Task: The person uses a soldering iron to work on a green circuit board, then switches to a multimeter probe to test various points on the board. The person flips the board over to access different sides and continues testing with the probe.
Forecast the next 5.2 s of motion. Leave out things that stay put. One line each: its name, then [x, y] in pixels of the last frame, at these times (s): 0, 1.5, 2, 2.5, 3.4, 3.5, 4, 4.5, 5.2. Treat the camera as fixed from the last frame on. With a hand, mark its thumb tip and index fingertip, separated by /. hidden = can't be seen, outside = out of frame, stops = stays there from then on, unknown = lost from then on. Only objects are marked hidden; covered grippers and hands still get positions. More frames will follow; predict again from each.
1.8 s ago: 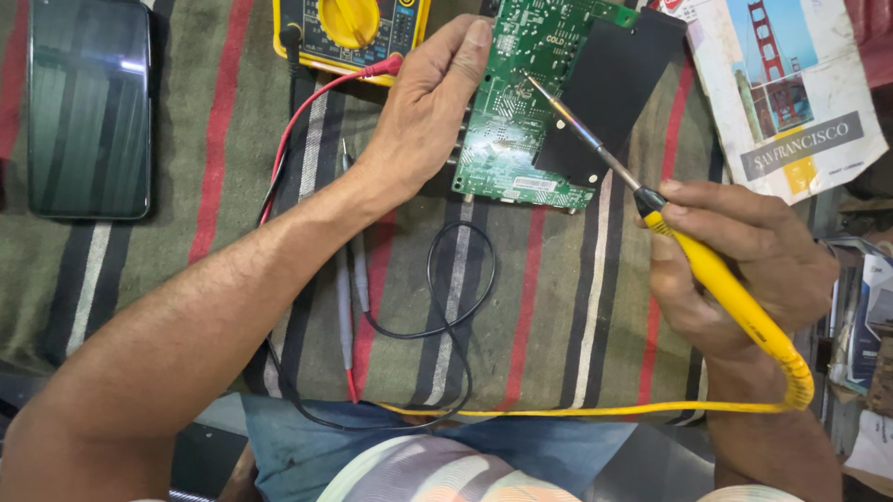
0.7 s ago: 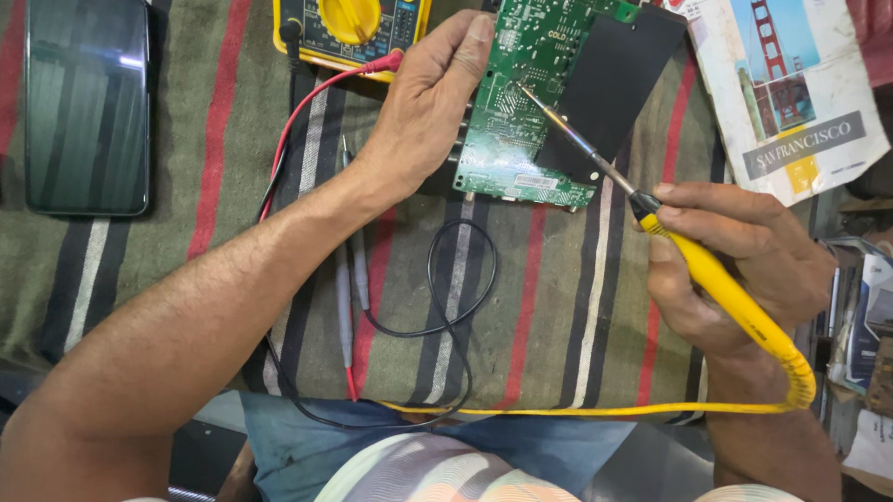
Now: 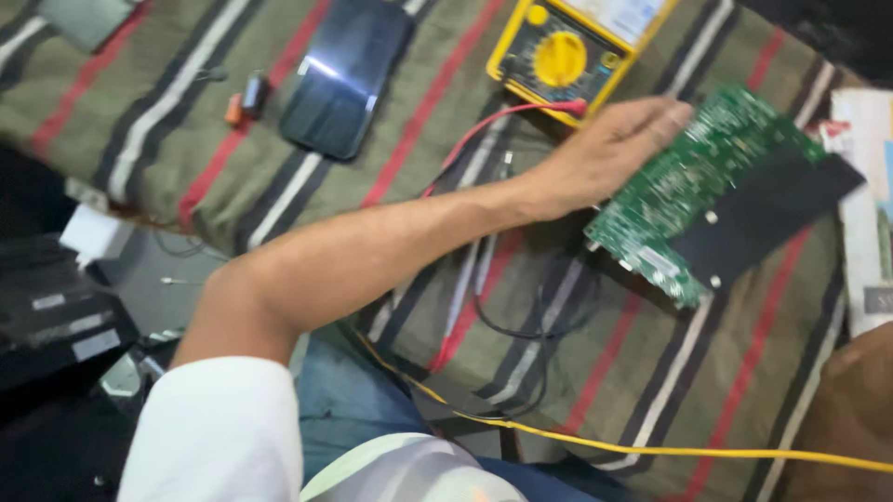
green circuit board: [714, 198] [649, 247] [652, 248] [684, 243] [699, 239] [698, 239] [698, 234] [701, 228] [705, 228]
yellow soldering iron: hidden [816, 253] [826, 263] [884, 273] outside outside outside stops
right hand: [841, 288]/[862, 288] [785, 229]/[806, 220] [799, 240]/[819, 232] [862, 247]/[873, 232] [815, 267]/[883, 256] [815, 268]/[884, 259] [817, 270]/[891, 266] [817, 268]/[892, 268] [819, 273]/[892, 274]

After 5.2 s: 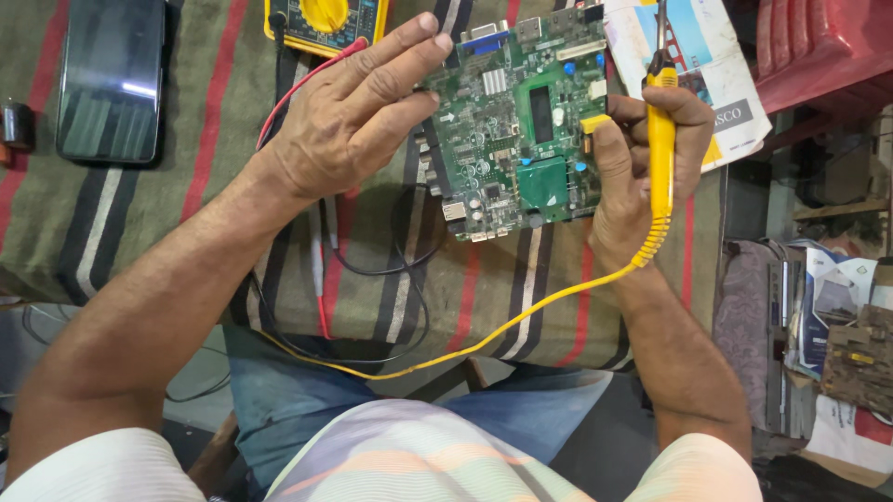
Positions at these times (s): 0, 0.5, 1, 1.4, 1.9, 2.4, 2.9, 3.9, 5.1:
green circuit board: [515, 121] [515, 123] [517, 120] [528, 109] [562, 89] [523, 94] [529, 99] [478, 113] [481, 156]
yellow soldering iron: [661, 112] [660, 112] [661, 117] [669, 124] [672, 150] [564, 162] [600, 138] [608, 71] [565, 79]
left hand: [410, 96]/[420, 100] [412, 96]/[420, 99] [415, 95]/[427, 88] [426, 99]/[451, 76] [560, 110]/[566, 87] [478, 97]/[490, 83] [517, 116]/[517, 98] [490, 51]/[464, 32] [449, 102]/[474, 86]
right hand: [602, 127]/[652, 108] [600, 127]/[650, 108] [600, 129]/[651, 113] [600, 132]/[657, 123] [580, 153]/[652, 142] [496, 178]/[546, 156] [504, 183]/[579, 139] [557, 88]/[594, 59] [521, 90]/[544, 70]

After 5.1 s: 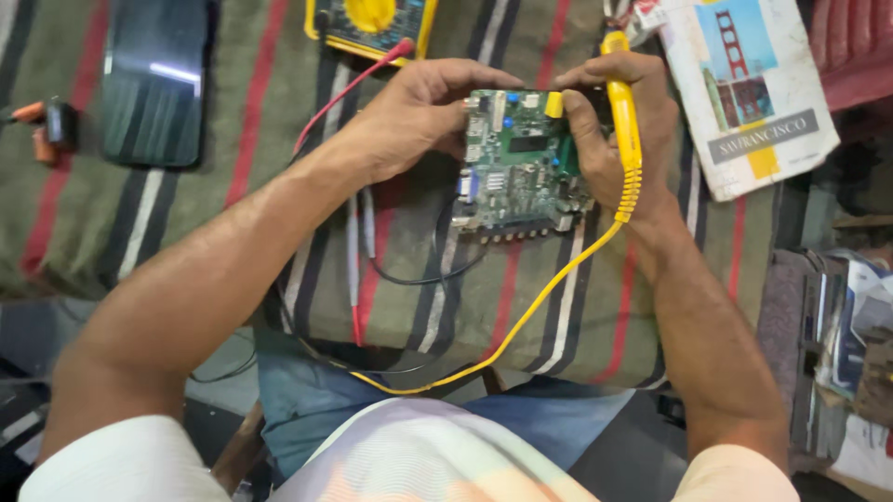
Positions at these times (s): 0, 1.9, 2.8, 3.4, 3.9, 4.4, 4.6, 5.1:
green circuit board: [525, 162] [433, 186] [433, 186] [482, 183] [500, 169] stops
yellow soldering iron: [619, 84] outside outside hidden hidden hidden hidden hidden
grey multimeter probe with black lead: [367, 209] [367, 209] [367, 209] [367, 209] [367, 209] [367, 209] [362, 209] [541, 146]
left hand: [492, 103]/[519, 86] outside outside [422, 131]/[407, 127] [390, 102]/[377, 85] [355, 101]/[365, 101] [370, 112]/[373, 103] [398, 162]/[393, 131]
right hand: [570, 93]/[598, 74] outside outside [473, 99]/[483, 87] [483, 143]/[486, 128] [384, 217]/[356, 189] [383, 209]/[363, 182] [516, 137]/[526, 124]

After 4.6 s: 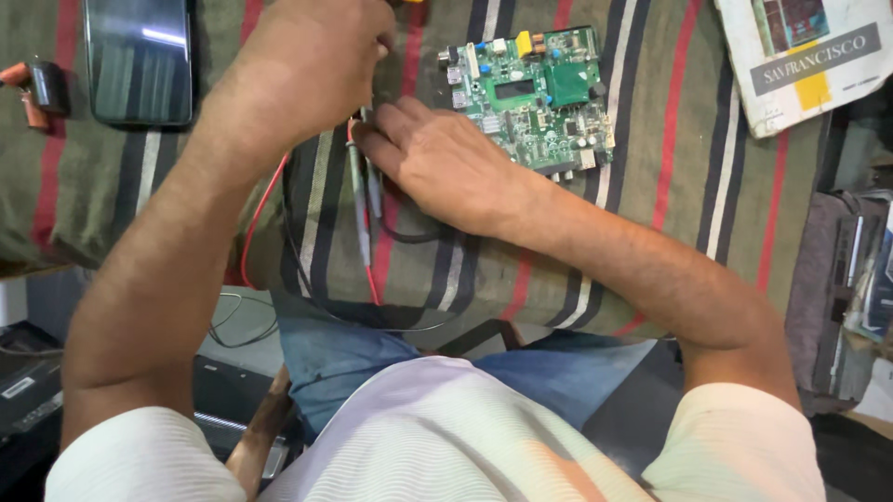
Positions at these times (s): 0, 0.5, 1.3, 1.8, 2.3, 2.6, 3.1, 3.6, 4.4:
green circuit board: [530, 102] [530, 102] [532, 101] [542, 89] [558, 76] [556, 75] stops
grey multimeter probe with black lead: [371, 165] [570, 83] [575, 98] [583, 101] stops
left hand: [372, 56]/[376, 46] [406, 112]/[399, 78] [462, 52]/[482, 36] [476, 54]/[506, 30] [478, 44]/[514, 19] [478, 45]/[512, 23] [478, 47]/[506, 27] [476, 53]/[496, 47] [479, 49]/[499, 47]
right hand: [393, 165]/[370, 137] [537, 77]/[548, 61] [550, 91]/[541, 71] [539, 93]/[546, 66] [542, 89]/[546, 56] [540, 93]/[544, 57] [540, 94]/[544, 61] [545, 94]/[548, 59] [541, 100]/[541, 65]

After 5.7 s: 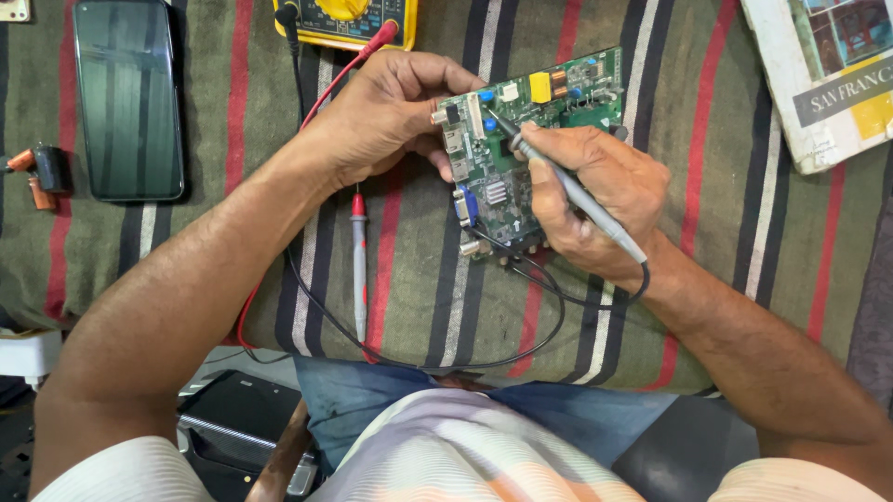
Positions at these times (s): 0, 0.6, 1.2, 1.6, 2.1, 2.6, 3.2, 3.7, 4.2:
green circuit board: [525, 153] [523, 153] [523, 151] [526, 151] [521, 155] [500, 161] stops
grey multimeter probe with black lead: [568, 183] [567, 182] [563, 175] [571, 174] [565, 191] [538, 198] [535, 186] stops
left hand: [463, 100]/[490, 96] [463, 105]/[485, 102] [463, 90]/[480, 80] [444, 54]/[495, 56] [466, 79]/[505, 62] [423, 44]/[489, 74] [420, 41]/[474, 81] [428, 42]/[472, 79] [439, 42]/[473, 79]
right hand: [537, 155]/[528, 126] [529, 156]/[525, 127] [523, 146]/[524, 111] [528, 143]/[532, 109] [517, 157]/[519, 124] [494, 167]/[492, 135] stops

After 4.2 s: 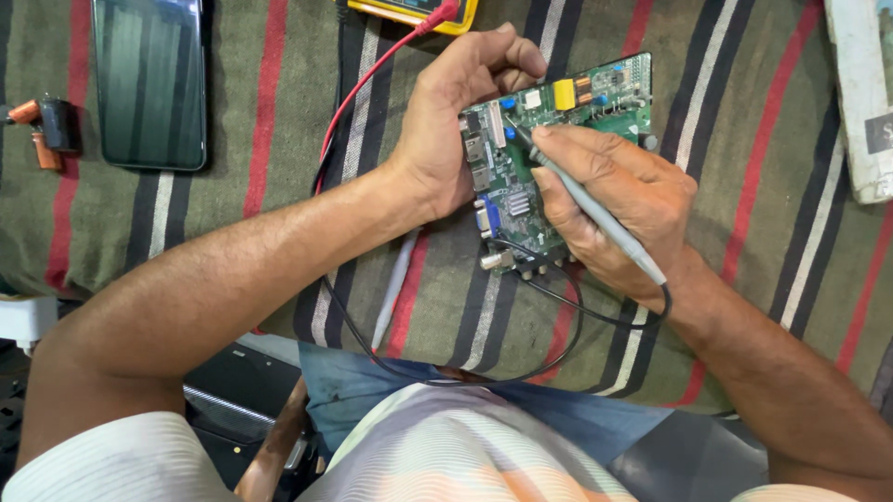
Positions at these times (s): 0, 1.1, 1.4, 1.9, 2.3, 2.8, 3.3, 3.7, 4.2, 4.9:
green circuit board: [548, 163] [547, 164] [547, 164] [548, 163] [554, 169] [548, 178] [557, 138] [554, 144] [530, 172] [525, 173]
grey multimeter probe with black lead: [585, 199] [581, 203] [583, 203] [583, 203] [612, 179] [655, 135] [673, 157] [694, 183] [683, 47] [676, 40]
left hand: [499, 25]/[531, 69] [491, 39]/[528, 72] [492, 42]/[528, 73] [497, 43]/[527, 72] [497, 42]/[535, 69] [518, 7]/[543, 62] outside/[531, 34] outside/[541, 30] outside/[538, 38] outside/[546, 41]
right hand: [539, 169]/[544, 133] [539, 162]/[541, 132] [540, 158]/[539, 133] [540, 164]/[543, 136] [555, 136]/[554, 116] [579, 135]/[572, 103] outside [619, 173]/[615, 141] [588, 45]/[585, 62] [583, 35]/[584, 61]

